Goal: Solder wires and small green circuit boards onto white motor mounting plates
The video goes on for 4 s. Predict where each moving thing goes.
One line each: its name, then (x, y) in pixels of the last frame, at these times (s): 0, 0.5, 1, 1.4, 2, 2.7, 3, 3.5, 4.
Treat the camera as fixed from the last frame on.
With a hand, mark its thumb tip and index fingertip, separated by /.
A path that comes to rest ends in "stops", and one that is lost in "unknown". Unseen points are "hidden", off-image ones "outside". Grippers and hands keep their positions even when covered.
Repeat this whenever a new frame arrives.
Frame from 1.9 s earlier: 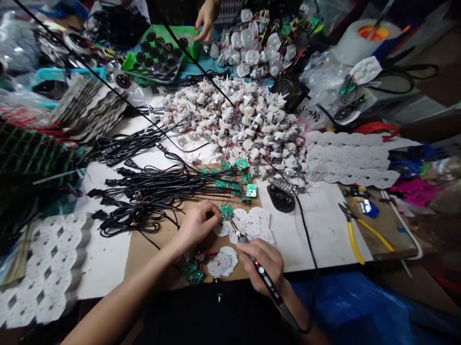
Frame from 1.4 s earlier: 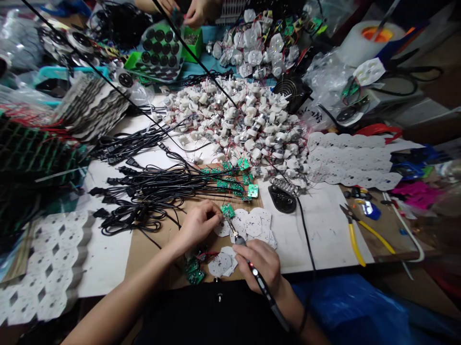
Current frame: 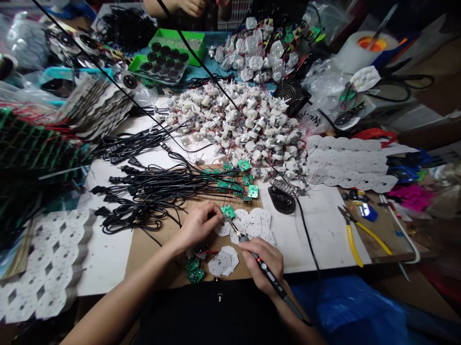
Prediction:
soldering iron: (262, 265) (263, 262) (263, 262) (262, 260) (261, 263) (262, 260) (263, 259) (263, 260) (275, 242)
right hand: (248, 251)/(240, 247) (249, 250)/(241, 247) (250, 251)/(242, 248) (249, 251)/(242, 247) (250, 251)/(242, 247) (248, 249)/(242, 247) (249, 249)/(242, 246) (250, 250)/(242, 247) (275, 238)/(267, 234)

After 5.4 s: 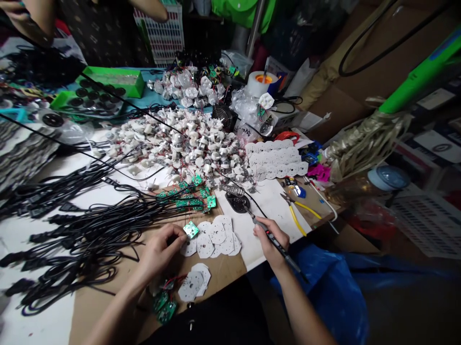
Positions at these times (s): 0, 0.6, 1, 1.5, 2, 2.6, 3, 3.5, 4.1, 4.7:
soldering iron: (272, 239) (275, 234) (272, 236) (265, 239) (231, 247) (230, 245) (229, 249) (227, 256) (249, 248) (271, 237)
right hand: (258, 225)/(256, 219) (262, 220)/(259, 217) (260, 222)/(258, 216) (255, 230)/(254, 224) (221, 237)/(220, 237) (223, 234)/(220, 235) (220, 242)/(218, 240) (215, 251)/(213, 245) (236, 240)/(236, 230) (256, 223)/(256, 217)

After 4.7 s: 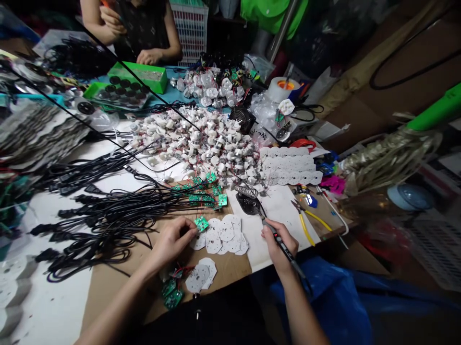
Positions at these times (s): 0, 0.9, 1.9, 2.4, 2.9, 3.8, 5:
soldering iron: (279, 241) (234, 267) (238, 259) (224, 255) (219, 251) (215, 244) (215, 239)
right hand: (266, 226)/(265, 220) (220, 256)/(215, 248) (227, 253)/(223, 246) (216, 245)/(209, 237) (216, 240)/(205, 230) (208, 234)/(203, 224) (205, 228)/(204, 220)

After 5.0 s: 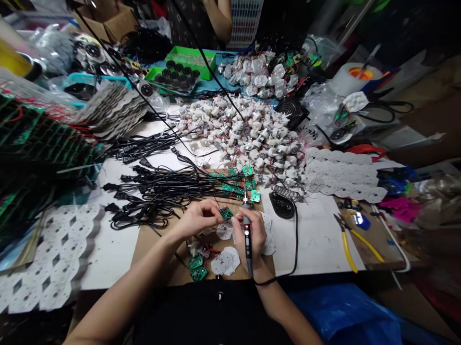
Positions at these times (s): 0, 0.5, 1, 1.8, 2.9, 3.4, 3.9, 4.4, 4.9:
soldering iron: (246, 231) (244, 231) (244, 232) (244, 231) (315, 259) (311, 255) (307, 254) (310, 255) (273, 270)
right hand: (237, 218)/(239, 210) (235, 217)/(235, 208) (233, 216)/(234, 207) (226, 216)/(232, 207) (306, 239)/(302, 231) (300, 236)/(297, 228) (299, 238)/(294, 229) (301, 239)/(295, 230) (262, 257)/(255, 248)

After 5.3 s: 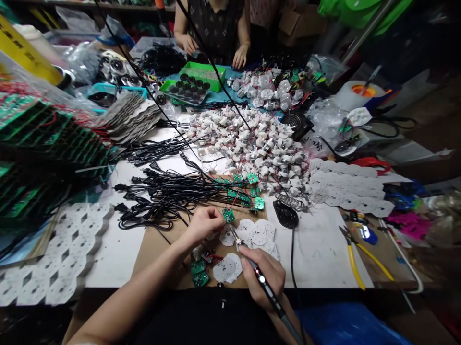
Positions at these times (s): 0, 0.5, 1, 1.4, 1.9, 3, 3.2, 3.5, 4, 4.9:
soldering iron: (259, 275) (257, 275) (264, 278) (266, 276) (270, 275) (237, 237) (241, 232) (250, 242) (235, 246) (251, 249)
small green circuit board with wires: (228, 216) (228, 215) (228, 214) (228, 214) (228, 216) (224, 214) (230, 217) (231, 221) (216, 231) (191, 229)
left hand: (223, 222)/(221, 224) (224, 221)/(221, 224) (224, 219)/(220, 222) (224, 220)/(220, 222) (224, 220)/(220, 223) (218, 222)/(209, 223) unknown
right hand: (248, 259)/(241, 250) (245, 259)/(238, 249) (253, 260)/(246, 250) (256, 260)/(250, 250) (259, 258)/(253, 248) (225, 221)/(233, 207) (228, 219)/(234, 207) (241, 223)/(243, 211) (224, 231)/(229, 221) (242, 239)/(243, 228)

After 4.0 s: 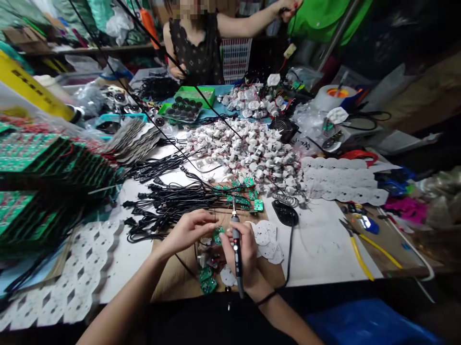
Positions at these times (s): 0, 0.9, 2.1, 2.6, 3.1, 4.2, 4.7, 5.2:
soldering iron: (237, 247) (253, 249) (324, 264) (316, 258) (315, 261) (259, 260) (258, 262) (262, 260)
small green circuit board with wires: (218, 235) (195, 234) hidden hidden hidden hidden hidden hidden
left hand: (216, 226)/(218, 226) (215, 216)/(209, 219) (228, 217)/(223, 222) (229, 222)/(225, 227) (229, 221)/(224, 226) (222, 225)/(222, 229) (222, 225)/(222, 229) (225, 220)/(224, 225)
right hand: (226, 234)/(230, 224) (244, 241)/(244, 229) (309, 245)/(307, 239) (304, 239)/(303, 232) (303, 240)/(301, 233) (249, 250)/(246, 242) (248, 251)/(244, 244) (252, 250)/(249, 242)

